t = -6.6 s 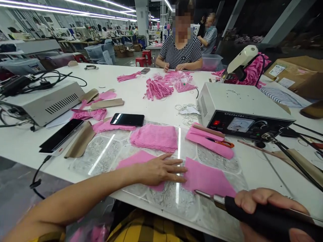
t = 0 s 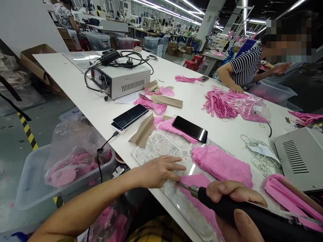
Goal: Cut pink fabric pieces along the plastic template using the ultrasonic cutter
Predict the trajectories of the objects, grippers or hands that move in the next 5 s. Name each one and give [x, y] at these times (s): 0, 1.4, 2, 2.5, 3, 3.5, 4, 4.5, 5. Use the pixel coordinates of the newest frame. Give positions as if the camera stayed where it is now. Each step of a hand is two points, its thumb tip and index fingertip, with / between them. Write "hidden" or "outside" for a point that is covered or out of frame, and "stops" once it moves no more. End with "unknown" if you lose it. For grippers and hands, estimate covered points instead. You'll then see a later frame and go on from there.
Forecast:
black-handled ultrasonic cutter: [255, 218] [317, 223] [309, 217] [304, 218] [290, 212] [286, 211] [279, 211] outside outside
left hand: [165, 174]/[179, 183] [197, 192]/[202, 189] [195, 190]/[199, 189] [183, 190]/[189, 185] [176, 192]/[186, 190] [177, 193]/[185, 189] [177, 194]/[186, 189] [185, 187]/[197, 186] [195, 189]/[204, 186]
right hand: [240, 206]/[236, 201] [283, 198]/[282, 192] [273, 191]/[273, 186] [276, 195]/[274, 187] [266, 194]/[265, 188] [265, 196]/[263, 190] [256, 196]/[253, 190] outside [311, 212]/[308, 206]

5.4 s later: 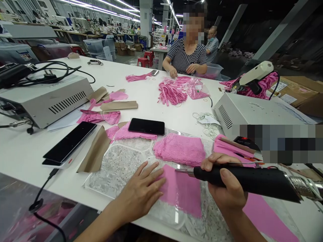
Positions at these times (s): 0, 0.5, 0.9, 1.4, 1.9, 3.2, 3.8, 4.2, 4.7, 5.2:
black-handled ultrasonic cutter: [247, 180] [246, 180] [269, 185] [273, 186] [307, 205] [317, 204] [311, 201] outside [320, 211] outside
left hand: [160, 190]/[167, 180] [159, 189]/[167, 180] [159, 189]/[167, 180] [158, 188]/[167, 179] [194, 189]/[195, 185] [202, 192]/[205, 187] [200, 193]/[204, 189] [197, 196]/[199, 191] [200, 198]/[202, 188] [201, 210]/[200, 189]
right hand: [222, 168]/[220, 164] [221, 168]/[221, 164] [242, 173]/[239, 166] [244, 172]/[242, 167] [273, 187]/[269, 179] [278, 184]/[275, 178] [269, 182]/[268, 179] [284, 193]/[279, 185] [278, 195]/[272, 186] [282, 198]/[275, 190]

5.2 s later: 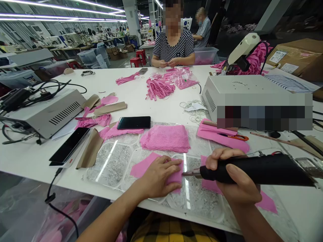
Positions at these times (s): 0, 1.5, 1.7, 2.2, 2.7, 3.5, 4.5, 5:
black-handled ultrasonic cutter: [256, 171] [302, 155] [291, 153] [290, 151] [285, 152] [292, 155] [294, 159] outside
left hand: [181, 188]/[181, 170] [208, 177]/[211, 167] [209, 177]/[210, 167] [210, 177]/[213, 166] [210, 176]/[213, 166] [213, 184]/[214, 180] [213, 187]/[215, 186] [208, 174]/[212, 163]
right hand: [227, 164]/[224, 158] [268, 144]/[264, 142] [261, 143]/[258, 142] [262, 143]/[258, 140] [254, 142]/[253, 142] [263, 147]/[258, 144] [261, 154]/[255, 152] [309, 156]/[305, 153]

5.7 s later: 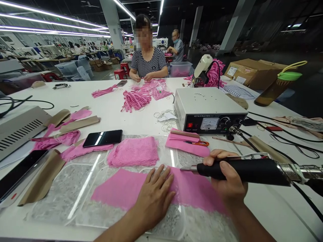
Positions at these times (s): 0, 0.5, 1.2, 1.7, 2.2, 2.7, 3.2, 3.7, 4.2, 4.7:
black-handled ultrasonic cutter: [245, 171] [270, 174] [279, 175] [286, 177] [285, 178] [283, 177] [320, 194] [311, 194] [308, 193] outside
left hand: [171, 190]/[174, 176] [171, 190]/[174, 176] [173, 193]/[178, 180] [207, 197]/[207, 183] [206, 197]/[204, 181] [206, 198]/[205, 181] [208, 200]/[207, 183] stops
right hand: [221, 161]/[221, 160] [243, 164]/[240, 161] [252, 163]/[249, 160] [263, 168]/[259, 163] [260, 168]/[257, 164] [259, 167]/[258, 165] [292, 180]/[285, 174] [280, 180]/[276, 175] [278, 180]/[276, 177] [300, 195]/[295, 189]

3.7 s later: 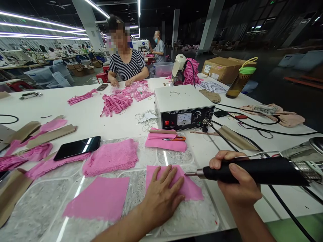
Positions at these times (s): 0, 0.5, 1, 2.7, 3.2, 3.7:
black-handled ultrasonic cutter: [256, 171] [255, 171] [273, 183] hidden hidden [199, 215]
pink lace fabric piece: [183, 185] [183, 185] [183, 185] [179, 178] [166, 169] [126, 181]
left hand: [184, 196]/[184, 178] [184, 195]/[184, 178] [184, 195]/[184, 179] [199, 216]/[193, 212] [181, 194]/[178, 191] [70, 197]/[71, 196]
right hand: [230, 164]/[228, 160] [229, 164]/[227, 161] [243, 174]/[240, 169] unknown

